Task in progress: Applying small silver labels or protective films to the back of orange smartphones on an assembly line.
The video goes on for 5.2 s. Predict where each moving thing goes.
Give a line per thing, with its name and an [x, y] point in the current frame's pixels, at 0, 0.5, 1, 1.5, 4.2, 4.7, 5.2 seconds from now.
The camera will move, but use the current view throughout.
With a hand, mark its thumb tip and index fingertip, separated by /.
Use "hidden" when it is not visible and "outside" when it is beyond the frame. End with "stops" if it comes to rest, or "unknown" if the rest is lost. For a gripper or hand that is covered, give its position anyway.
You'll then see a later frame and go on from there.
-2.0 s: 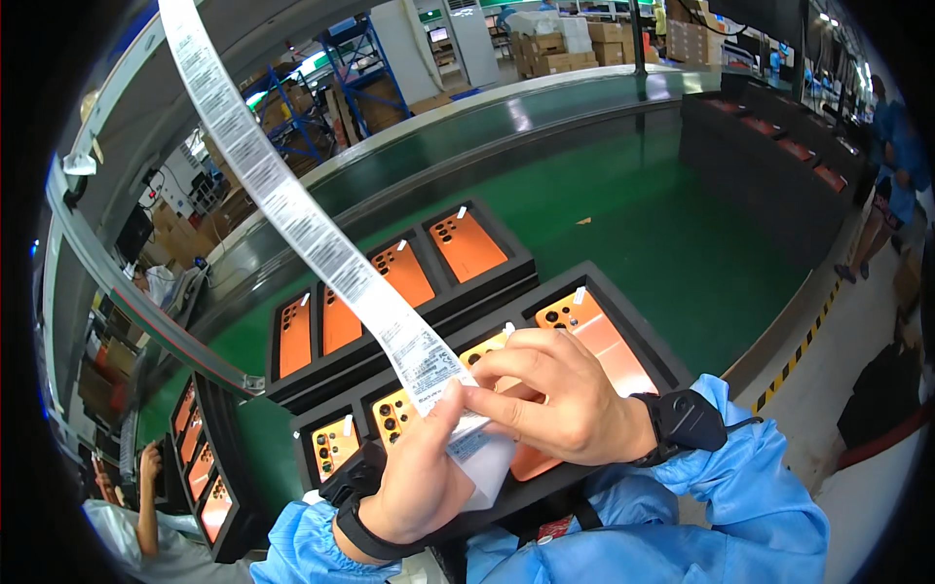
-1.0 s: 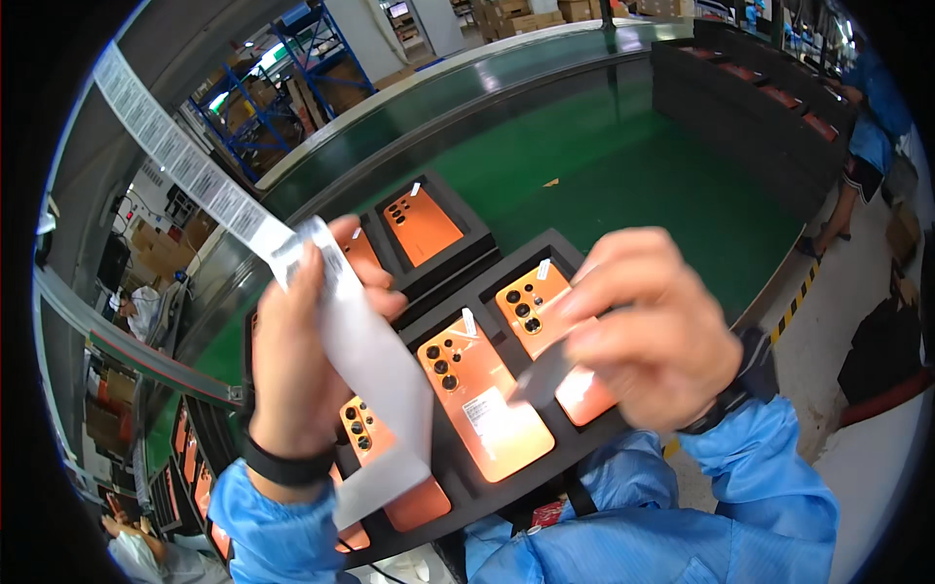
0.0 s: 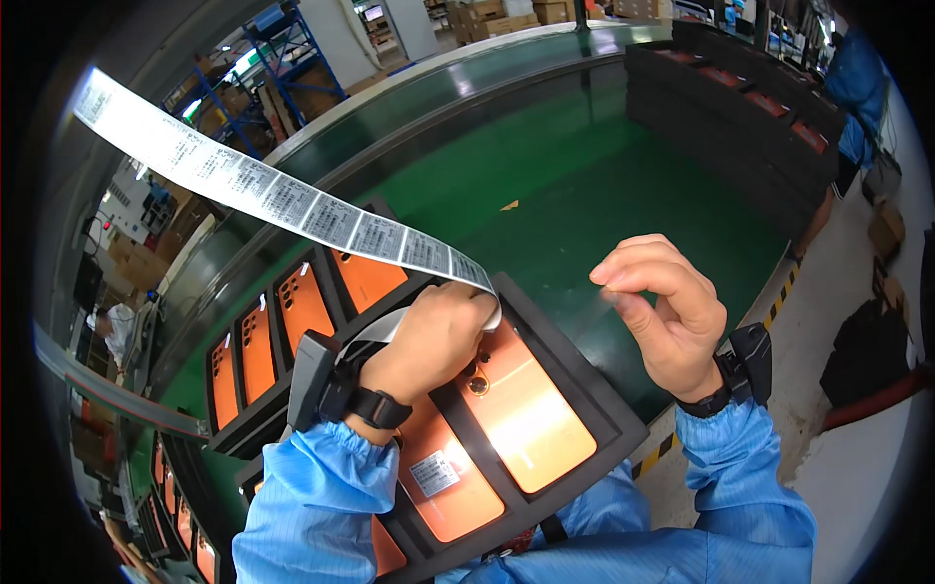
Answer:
long white strip of labels: [299, 207] [236, 393] [145, 518] [148, 523] hidden [105, 437] [123, 386]
black foam tray of four orange phones: [299, 318] [299, 318] [299, 318] [299, 318] [299, 318] [299, 318] [283, 340]
small silver label: [592, 304] [525, 374] [518, 430] [520, 428] [512, 416] [512, 416] hidden
clear protective film: [526, 406] [533, 469] [538, 531] [541, 530] [505, 407] [505, 407] hidden
left hand: [475, 324]/[475, 322] [477, 525]/[507, 496] outside outside unknown
right hand: [606, 294]/[610, 281] [552, 351]/[548, 343] [511, 417]/[520, 411] [512, 415]/[521, 410] [560, 409]/[540, 383] [436, 348]/[423, 319] [359, 351]/[341, 325]

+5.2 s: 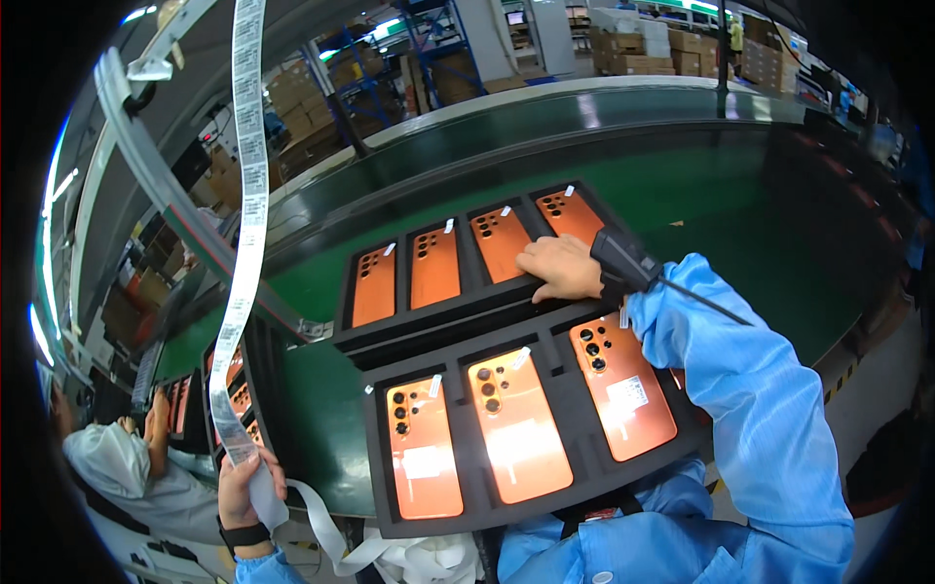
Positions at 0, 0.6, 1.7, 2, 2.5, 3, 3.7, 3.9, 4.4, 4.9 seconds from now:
long white strip of labels: [250, 241] [278, 293] [245, 291] [273, 258] [321, 259] [315, 295] [335, 317] [340, 317] [280, 311] [326, 307]
black foam tray of four orange phones: [470, 263] [543, 406] [554, 406] [591, 387] [595, 378] [518, 372] stops
small silver label: hidden hidden hidden hidden hidden [380, 480] [407, 464] [410, 464] [317, 426] [402, 458]
clear protective film: hidden [395, 449] [425, 424] [453, 417] [454, 415] hidden hidden hidden [417, 408] [431, 415]
clear protective film: hidden [514, 425] [486, 437] [535, 421] [560, 391] [554, 377] [543, 352] stops
clear protective film: hidden [625, 381] [584, 414] [637, 388] [654, 351] [631, 317] stops
left hand: [251, 455]/[270, 460] [327, 449]/[334, 452] [355, 462]/[363, 458] [379, 466]/[400, 457] [371, 453]/[384, 456] [410, 493]/[427, 470] [380, 428]/[415, 406] [380, 426]/[417, 405] [272, 368]/[322, 356] [365, 406]/[418, 396]
right hand: [535, 298]/[527, 270] [674, 465]/[667, 445] [762, 393]/[734, 351] [789, 359]/[756, 326] [789, 283]/[778, 244] [397, 494]/[371, 452] [433, 455]/[414, 438] [440, 459]/[421, 442] [420, 412]/[390, 396] [431, 440]/[411, 432]

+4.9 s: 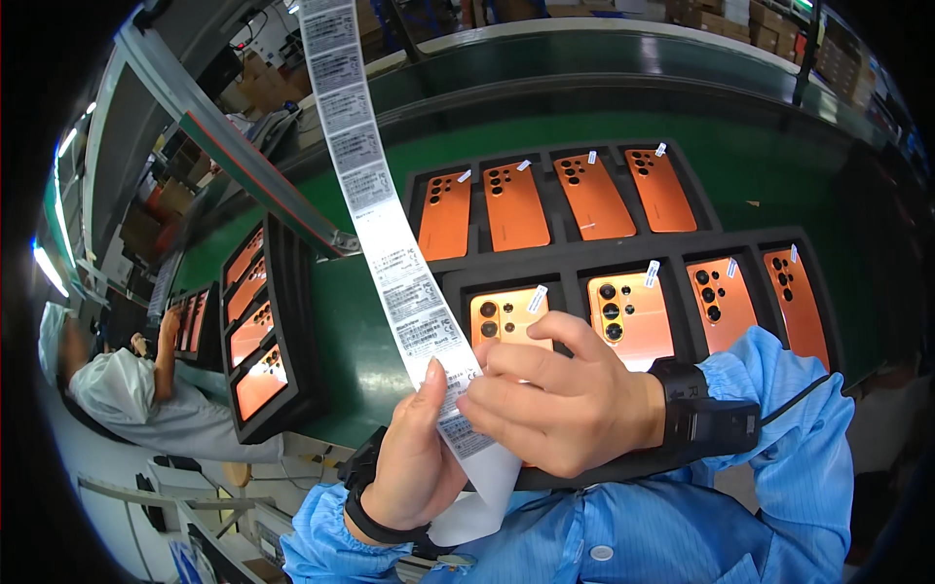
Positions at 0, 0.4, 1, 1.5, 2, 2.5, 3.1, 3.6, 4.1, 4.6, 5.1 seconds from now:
long white strip of labels: [383, 234] [362, 236] [579, 121] [540, 143] [525, 246] [622, 126] [536, 230] [779, 255] [783, 251] [777, 253] [718, 269]
small silver label: [465, 431] [462, 449] [530, 301] [765, 231] [651, 177] [624, 167] [594, 218] [517, 398] stops
clear protective film: [516, 392] [519, 393] [522, 393] [514, 393] [525, 390] [535, 387] [527, 443] [519, 492] stops
left hand: [425, 364]/[487, 352] [421, 353]/[467, 332] [536, 307]/[542, 300] [512, 322]/[520, 316] [510, 580]/[528, 564] [534, 298]/[560, 286] [515, 484]/[518, 470] outside/[535, 580] [545, 579]/[535, 570] [543, 577]/[533, 569] [538, 573]/[529, 567]
right hand: [501, 411]/[482, 402] [515, 438]/[495, 435] [573, 309]/[582, 257] [802, 233]/[806, 143] [564, 334]/[558, 327] [642, 169]/[634, 170] [596, 198]/[592, 198] [531, 383]/[539, 371] [528, 378]/[535, 368] [525, 380]/[534, 369] [522, 389]/[529, 367]

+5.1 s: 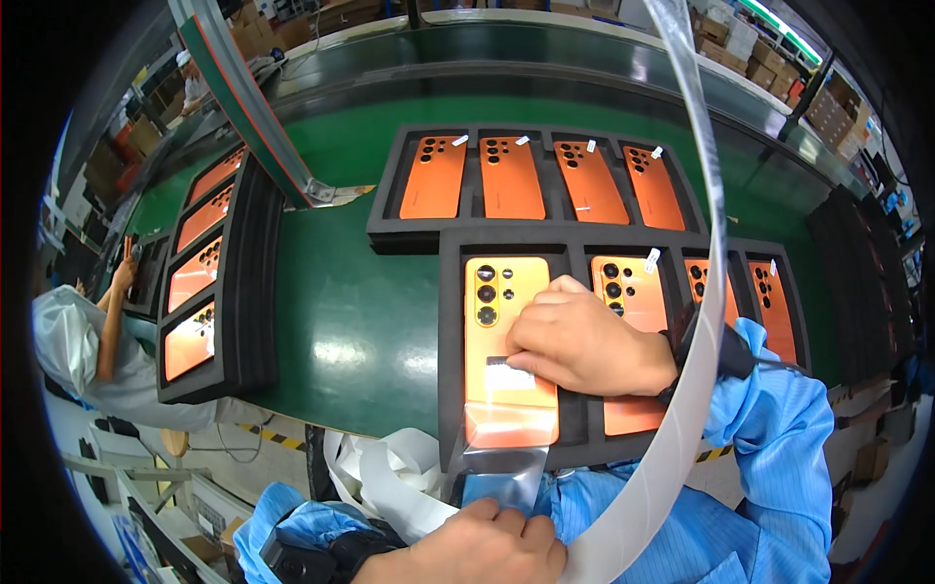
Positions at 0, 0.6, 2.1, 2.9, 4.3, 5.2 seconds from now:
long white strip of labels: [716, 270] [714, 118] [492, 49] [649, 108] [890, 303] [886, 313]
small silver label: hidden hidden hidden [856, 242] [646, 342] [657, 335]
clear protective film: [503, 470] [542, 368] stops
clear protective film: [639, 344] [639, 344] [639, 344] [619, 362] [633, 453] [633, 451]
left hand: [526, 562]/[517, 556] [508, 278]/[516, 230] [596, 171]/[587, 166] [633, 273]/[629, 266] [665, 554]/[657, 545] [653, 555]/[642, 543]
right hand: [509, 367]/[517, 345] [636, 175]/[624, 166] [721, 291]/[746, 254] [818, 252]/[831, 237] [629, 355]/[636, 348] [627, 351]/[634, 343]

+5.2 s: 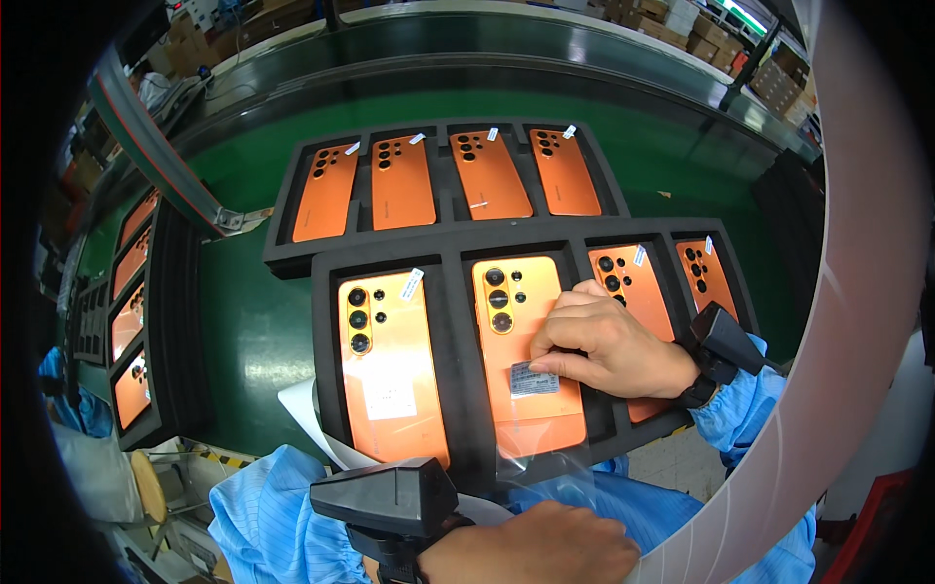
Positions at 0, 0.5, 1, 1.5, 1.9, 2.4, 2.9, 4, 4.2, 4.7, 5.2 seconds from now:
long white strip of labels: [855, 307] [846, 300] [678, 117] [433, 31] [390, 49] [476, 58] [516, 43] [551, 59] [275, 317] hidden [57, 374]
small silver label: hidden hidden hidden [513, 262] [490, 340] [537, 327] [596, 351] [772, 234] [690, 276] [612, 362] [612, 357]
clear protective film: [549, 479] [545, 472] [534, 351] stops
clear protective film: [630, 295] [630, 295] [630, 295] hidden hidden hidden hidden [643, 349] [632, 383] [601, 460] [591, 428]
left hand: outside/[572, 571] [585, 583]/[582, 567] [553, 292]/[523, 279] [532, 294]/[560, 281] [491, 275]/[537, 263] [528, 247]/[571, 255] [590, 252]/[600, 244] [619, 289]/[619, 275] [560, 457]/[582, 449] [591, 559]/[590, 546] [587, 554]/[585, 542]
right hand: [536, 367]/[545, 357] [526, 380]/[511, 295] [621, 198]/[618, 160] [553, 293]/[563, 202] [536, 337]/[526, 308] [584, 347]/[579, 324] [637, 351]/[644, 332] [781, 240]/[792, 234] [707, 268]/[703, 261] [617, 345]/[626, 341] [618, 340]/[626, 338]

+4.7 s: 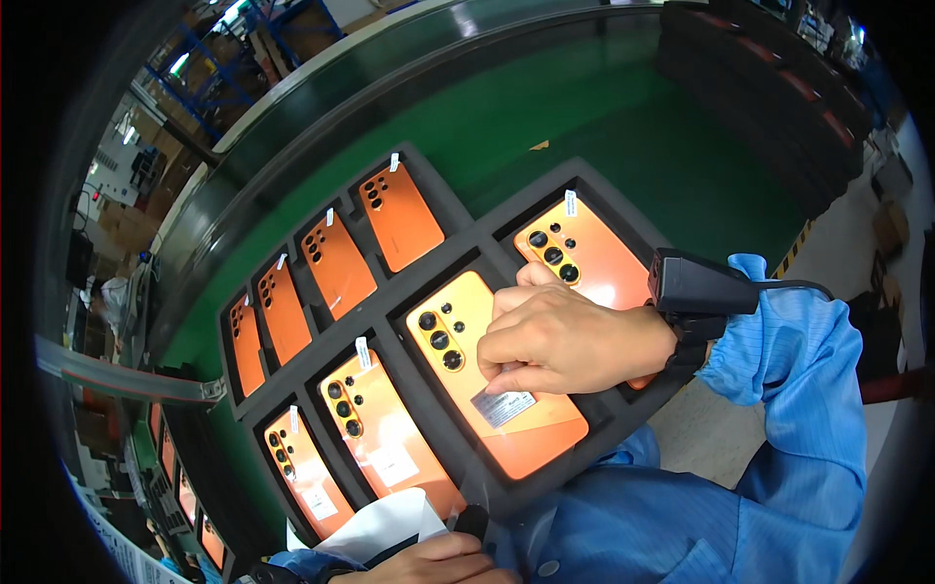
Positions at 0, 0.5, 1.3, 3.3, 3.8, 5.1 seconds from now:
long white strip of labels: hidden [138, 554] [133, 549] [216, 145] [235, 119] [233, 100]
small silver label: hidden hidden hidden [431, 395] [440, 357] [678, 201]
clear protective film: [504, 518] [489, 488] [494, 487] hidden hidden [508, 393]
left hand: outside outside outside [362, 305]/[444, 276] [365, 261]/[444, 235] [531, 199]/[548, 206]
right hand: [495, 389]/[508, 378] [499, 381]/[511, 372] [498, 394]/[509, 377] [483, 358]/[440, 348] [494, 343]/[458, 327] [703, 208]/[702, 186]

